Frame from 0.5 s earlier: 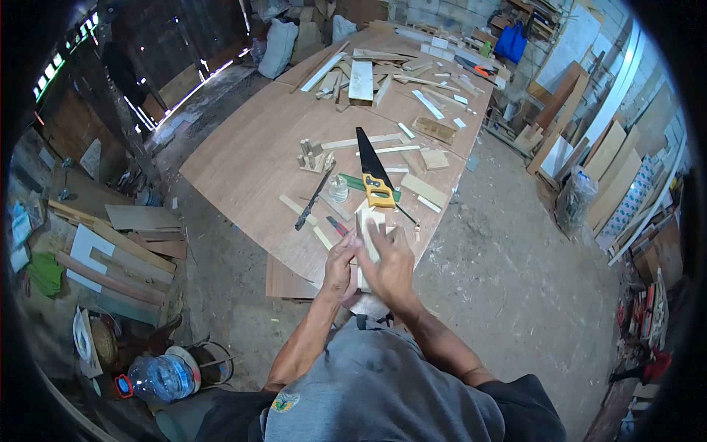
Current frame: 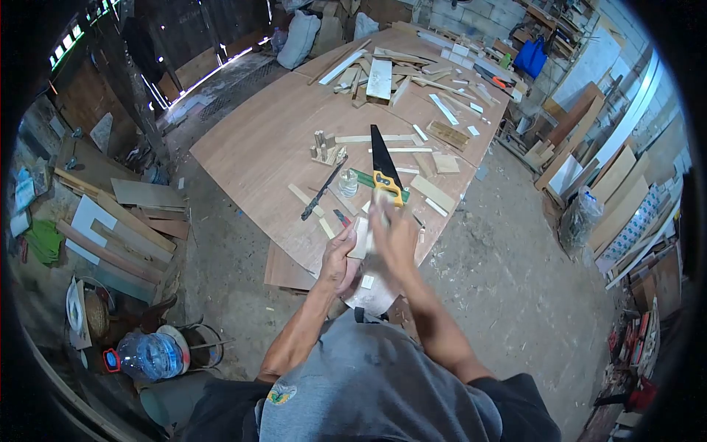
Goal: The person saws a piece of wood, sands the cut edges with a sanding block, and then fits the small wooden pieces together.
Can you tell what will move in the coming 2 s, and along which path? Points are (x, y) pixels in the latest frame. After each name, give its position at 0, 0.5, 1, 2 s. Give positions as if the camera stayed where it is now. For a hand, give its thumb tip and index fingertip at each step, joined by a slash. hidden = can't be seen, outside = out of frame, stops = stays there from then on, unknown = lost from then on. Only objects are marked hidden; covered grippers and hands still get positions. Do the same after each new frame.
wooden sanding block: (380, 215) (369, 200) (353, 224) (369, 194)
small pale wood piece: (358, 239) (348, 236) (346, 250) (352, 231)
left hand: (355, 234)/(363, 220) (342, 231)/(349, 216) (344, 230)/(352, 215) (347, 227)/(355, 212)
right hand: (371, 215)/(384, 202) (363, 197)/(375, 187) (346, 216)/(356, 201) (365, 193)/(376, 180)

